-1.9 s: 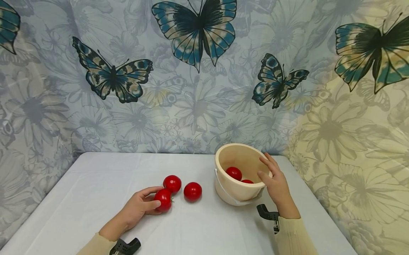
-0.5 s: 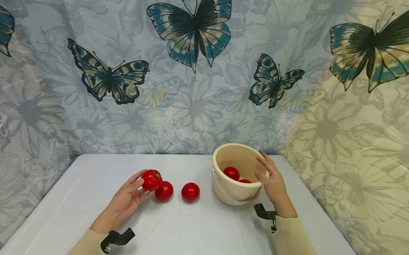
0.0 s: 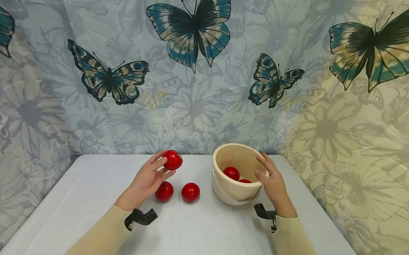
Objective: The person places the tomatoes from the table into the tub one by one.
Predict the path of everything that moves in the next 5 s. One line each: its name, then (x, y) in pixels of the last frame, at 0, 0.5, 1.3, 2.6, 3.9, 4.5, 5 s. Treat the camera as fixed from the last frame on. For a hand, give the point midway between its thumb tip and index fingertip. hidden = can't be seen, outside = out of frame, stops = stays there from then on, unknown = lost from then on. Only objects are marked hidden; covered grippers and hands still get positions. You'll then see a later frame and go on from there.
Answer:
red tomato: (172, 160) (202, 150) (227, 151) (224, 170) stops
left hand: (172, 154) (204, 143) (232, 145) (236, 148) (152, 175) (148, 188) (151, 192)

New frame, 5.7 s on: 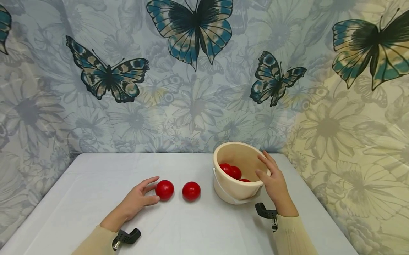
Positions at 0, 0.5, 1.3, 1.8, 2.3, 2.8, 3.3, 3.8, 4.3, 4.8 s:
red tomato: (165, 190) (166, 190) (163, 191) (164, 182) (175, 172) (196, 160) (217, 154) (230, 154) (234, 155) (248, 170)
left hand: (164, 189) (174, 189) (170, 187) (170, 178) (181, 168) (203, 155) (225, 149) (239, 150) (243, 152) (245, 150)

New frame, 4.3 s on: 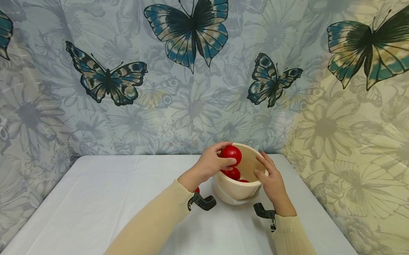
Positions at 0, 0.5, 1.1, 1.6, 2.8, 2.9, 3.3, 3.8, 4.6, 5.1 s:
red tomato: (231, 156) (245, 170) stops
left hand: (241, 152) (242, 151) (240, 151) (229, 148) (169, 168) (167, 170) (164, 178) (161, 189) (176, 192) (191, 190)

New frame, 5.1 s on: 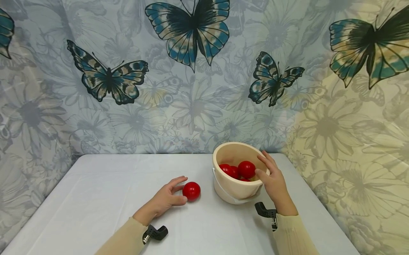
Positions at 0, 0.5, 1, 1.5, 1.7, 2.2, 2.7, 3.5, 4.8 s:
red tomato: (191, 191) (192, 191) (191, 190) (190, 183) (191, 177) (195, 155) (220, 147) (239, 160) (242, 177)
left hand: (192, 189) (200, 190) (198, 188) (195, 178) (195, 172) (199, 149) (227, 142) (250, 158) (250, 162)

